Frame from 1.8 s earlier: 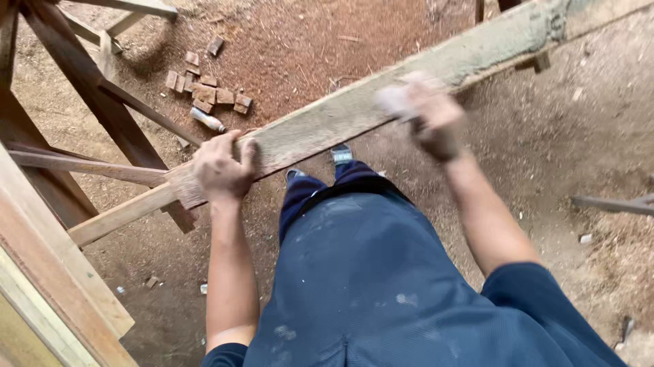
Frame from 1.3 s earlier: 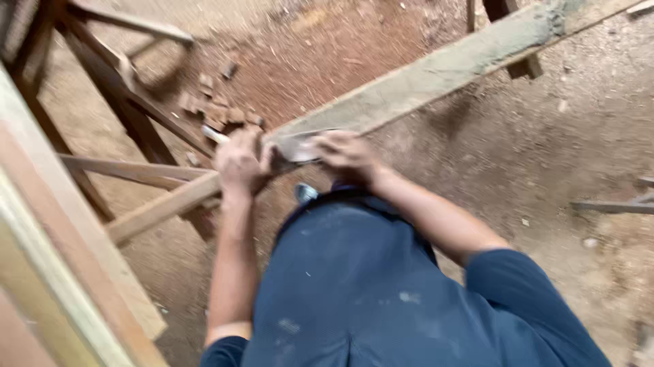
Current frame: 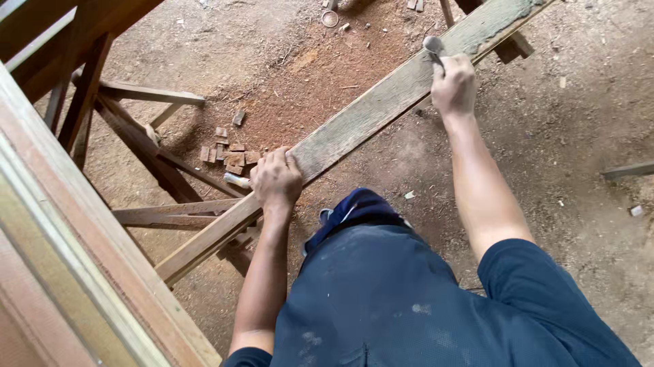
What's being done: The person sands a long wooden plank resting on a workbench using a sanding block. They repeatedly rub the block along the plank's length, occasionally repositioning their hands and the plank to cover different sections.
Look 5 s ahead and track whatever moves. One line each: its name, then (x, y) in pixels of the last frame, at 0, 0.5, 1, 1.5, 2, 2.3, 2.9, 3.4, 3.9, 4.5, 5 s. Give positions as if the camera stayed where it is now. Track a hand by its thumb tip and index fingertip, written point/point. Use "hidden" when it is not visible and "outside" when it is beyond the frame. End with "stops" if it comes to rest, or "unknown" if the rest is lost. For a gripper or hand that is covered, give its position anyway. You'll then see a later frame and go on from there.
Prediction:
folded dark sandpaper: (434, 50) (403, 88) (386, 92) (416, 83) (415, 57) (350, 123) (393, 58) (421, 53) (299, 151) (265, 138) (314, 100)
left hand: (288, 152)/(283, 150) (288, 146)/(281, 139) (285, 144)/(283, 145) (311, 148)/(283, 139) (324, 175)/(288, 133) (323, 173)/(288, 132) (331, 173)/(287, 139) (331, 175)/(289, 138) (309, 167)/(305, 144) (269, 136)/(258, 129) (303, 103)/(306, 95)
right hand: (425, 64)/(420, 73) (401, 83)/(392, 82) (387, 100)/(376, 104) (412, 104)/(406, 103) (415, 65)/(402, 68) (363, 115)/(355, 119) (389, 67)/(387, 71) (422, 60)/(422, 68) (323, 154)/(309, 148) (359, 86)/(336, 54) (358, 87)/(325, 53)

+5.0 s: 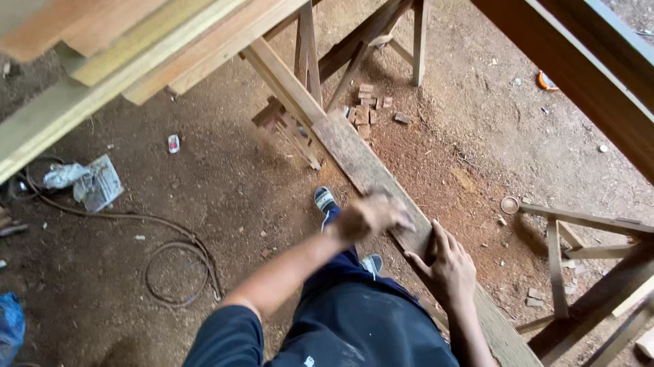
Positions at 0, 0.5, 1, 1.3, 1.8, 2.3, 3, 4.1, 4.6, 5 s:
folded dark sandpaper: (393, 209) (410, 213) (367, 155) (408, 204) (396, 192) (356, 144) (401, 189) (360, 132) (346, 129) (342, 132)
left hand: (390, 199)/(399, 201) (392, 180)/(400, 180) (371, 154)/(377, 153) (394, 179)/(399, 177) (393, 179)/(392, 182) (376, 151)/(374, 148) (386, 160)/(393, 154) (374, 146)/(378, 141) (354, 143)/(357, 131) (345, 148)/(357, 144)
right hand: (406, 253)/(440, 220) (409, 250)/(444, 216) (411, 251)/(446, 216) (412, 247)/(446, 213) (410, 250)/(444, 213) (410, 251)/(443, 214) (412, 248)/(445, 210) (401, 248)/(432, 206) (355, 208)/(382, 166) (356, 200)/(391, 166)

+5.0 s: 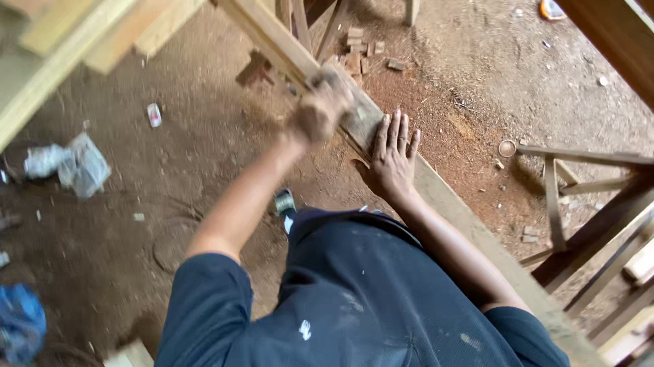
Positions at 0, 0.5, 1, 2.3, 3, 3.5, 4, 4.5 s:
folded dark sandpaper: (330, 87) (357, 117) (345, 72) (318, 80) (355, 119) (370, 140) (341, 100) (328, 82)
left hand: (336, 104)/(348, 98) (348, 119)/(363, 120) (340, 81)/(356, 80) (320, 89)/(331, 91) (348, 118)/(363, 116) (359, 142)/(377, 142) (351, 118)/(354, 113) (329, 88)/(347, 80)
right hand: (354, 160)/(387, 118) (362, 139)/(393, 114) (382, 124)/(407, 114) (373, 142)/(399, 132) (374, 144)/(400, 135) (406, 173)/(431, 160) (423, 195)/(450, 187) (424, 190)/(449, 178)

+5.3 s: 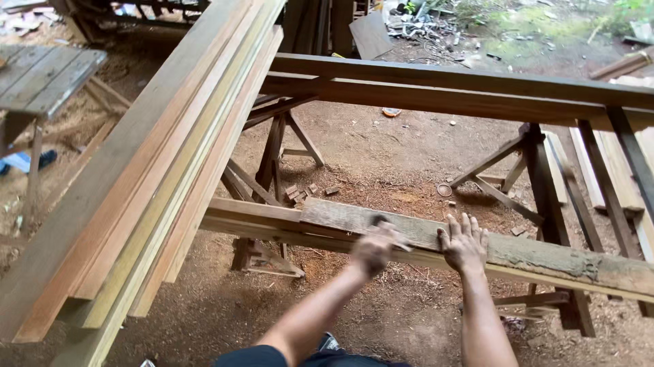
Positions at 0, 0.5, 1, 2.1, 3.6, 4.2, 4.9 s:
folded dark sandpaper: (386, 230) (332, 197) (337, 200) (407, 221) (372, 208) (380, 206) (381, 204)
left hand: (385, 232)/(391, 230) (344, 203)/(349, 199) (351, 196)/(355, 197) (407, 215)/(412, 215) (386, 207)/(387, 205) (387, 202)/(396, 200) (383, 197)/(385, 201)
right hand: (441, 229)/(452, 212) (422, 219)/(433, 202) (431, 247)/(442, 205) (433, 241)/(448, 197) stops

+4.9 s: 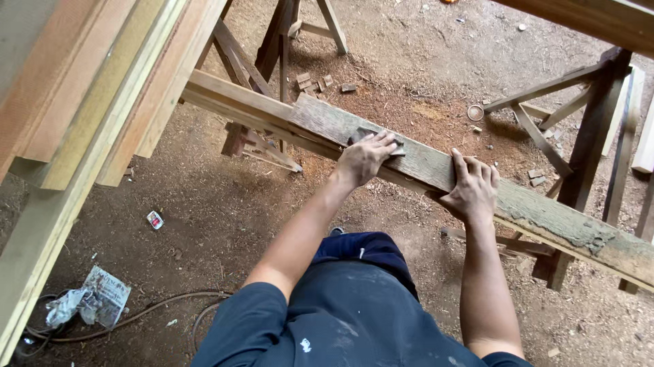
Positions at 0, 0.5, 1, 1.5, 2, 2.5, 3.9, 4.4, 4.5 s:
folded dark sandpaper: (377, 142) (374, 143) (371, 145) (334, 133) (323, 125) (342, 138) (330, 142) (365, 153) (367, 152)
left hand: (381, 134)/(383, 139) (368, 138)/(372, 138) (363, 152)/(371, 155) (341, 138)/(346, 123) (325, 139)/(346, 125) (344, 149)/(368, 141) (336, 147)/(345, 137) (359, 158)/(369, 144) (358, 157)/(369, 143)
right hand: (424, 199)/(457, 150) (425, 197)/(457, 149) (426, 193)/(457, 148) (391, 154)/(400, 133) (395, 153)/(403, 137) (393, 154)/(402, 139) (390, 156)/(397, 142) (371, 170)/(390, 128) (371, 174)/(392, 130)

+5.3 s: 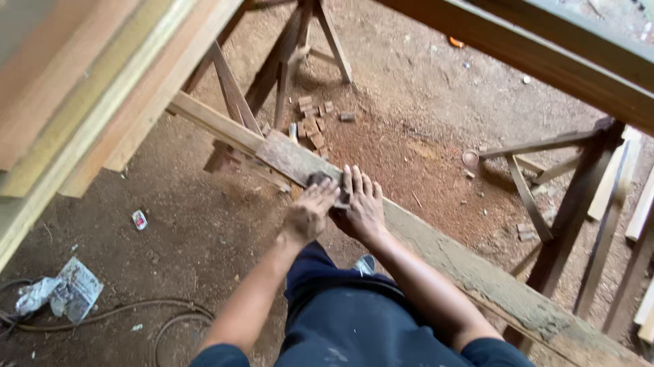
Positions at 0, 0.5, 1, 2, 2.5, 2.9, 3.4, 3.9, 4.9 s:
folded dark sandpaper: (327, 188) (305, 169) (297, 148) (271, 150) (304, 160) (365, 203) (376, 211) (388, 219) (441, 271)
left hand: (321, 196)/(331, 187) (296, 172)/(306, 161) (302, 161)/(311, 157) (272, 156)/(282, 149) (298, 162)/(314, 167) (354, 214)/(369, 206) (307, 184)/(312, 142) (292, 201)/(318, 151) (295, 175)/(306, 152)
right hand: (327, 207)/(349, 166) (323, 207)/(348, 165) (348, 224)/(383, 182) (352, 216)/(378, 195) (384, 208)/(397, 197) (395, 205)/(416, 191) (314, 201)/(345, 176) (377, 213)/(372, 215) (431, 263)/(422, 257)

